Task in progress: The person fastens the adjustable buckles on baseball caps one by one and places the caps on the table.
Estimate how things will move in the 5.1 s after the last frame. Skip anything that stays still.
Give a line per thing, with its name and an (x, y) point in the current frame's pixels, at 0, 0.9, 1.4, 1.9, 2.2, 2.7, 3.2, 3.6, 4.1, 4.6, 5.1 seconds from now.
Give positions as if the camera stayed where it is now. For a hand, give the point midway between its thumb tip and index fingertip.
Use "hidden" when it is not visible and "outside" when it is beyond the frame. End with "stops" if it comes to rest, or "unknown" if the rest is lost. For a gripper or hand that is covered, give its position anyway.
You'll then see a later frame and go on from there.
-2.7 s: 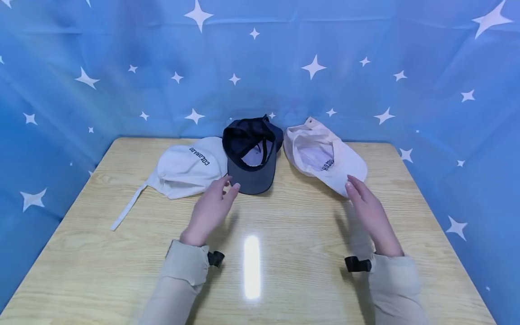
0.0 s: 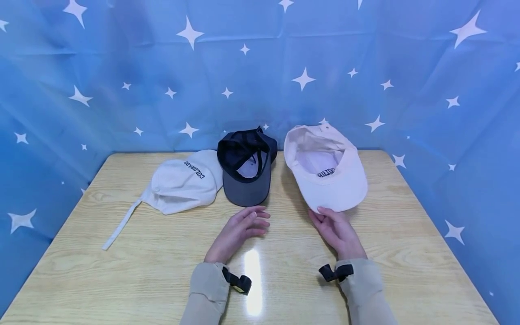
pale pinkish-white baseball cap: (325, 167) (295, 165) (282, 167) (286, 169) (291, 171) (298, 172) (301, 173) (299, 172) (303, 182) (304, 187) (303, 195)
left hand: (266, 212) (272, 211) (271, 220) (269, 223) (271, 223) (275, 220) (275, 214) (275, 211) (275, 209) (269, 205) (269, 208)
right hand: (325, 205) (293, 215) (289, 212) (310, 206) (317, 207) (323, 209) (324, 207) (325, 203) (303, 172) (296, 183) (304, 183)

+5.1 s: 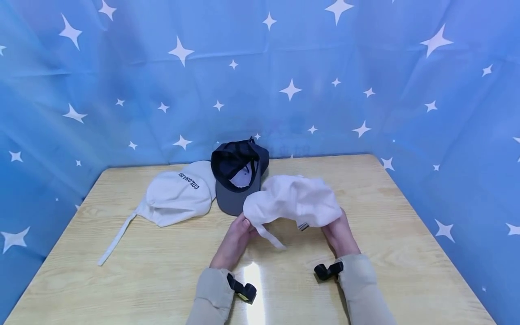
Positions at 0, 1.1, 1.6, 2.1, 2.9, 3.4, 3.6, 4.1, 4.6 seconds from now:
pale pinkish-white baseball cap: (294, 200) (294, 206) (295, 204) (295, 200) (298, 197) (298, 198) (298, 199) (295, 199) (294, 187)
left hand: (262, 214) (267, 211) (273, 206) (275, 201) (279, 203) (293, 220) (303, 235) (313, 239) (292, 214)
right hand: (294, 188) (336, 200) (337, 199) (315, 218) (318, 210) (317, 207) (316, 206) (311, 211) (319, 206)

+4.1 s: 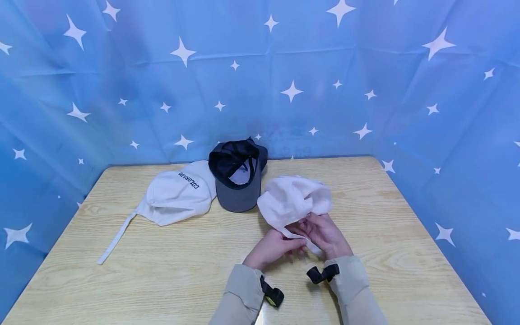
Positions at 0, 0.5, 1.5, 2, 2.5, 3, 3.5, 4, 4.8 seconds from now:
pale pinkish-white baseball cap: (295, 200) (294, 188) (296, 178) (295, 177) stops
left hand: (312, 241) (291, 215) (276, 204) (276, 201) (288, 203) (294, 206) (293, 206) (294, 207) (289, 205)
right hand: (310, 212) (318, 208) (321, 199) (317, 199) (312, 199) (307, 201) stops

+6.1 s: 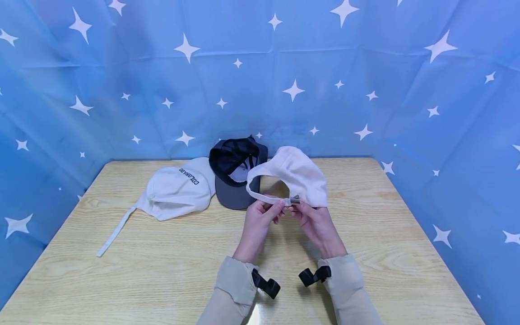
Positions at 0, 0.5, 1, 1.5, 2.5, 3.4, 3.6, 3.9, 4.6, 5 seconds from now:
pale pinkish-white baseball cap: (291, 174) (290, 175) (289, 175) (289, 174) (290, 175) (291, 187) stops
left hand: (290, 203) (289, 202) (289, 202) (290, 201) (287, 200) (287, 214) stops
right hand: (304, 200) (304, 200) (303, 201) (301, 202) (303, 201) (299, 211) (299, 212) (298, 212) (300, 211) (305, 210)

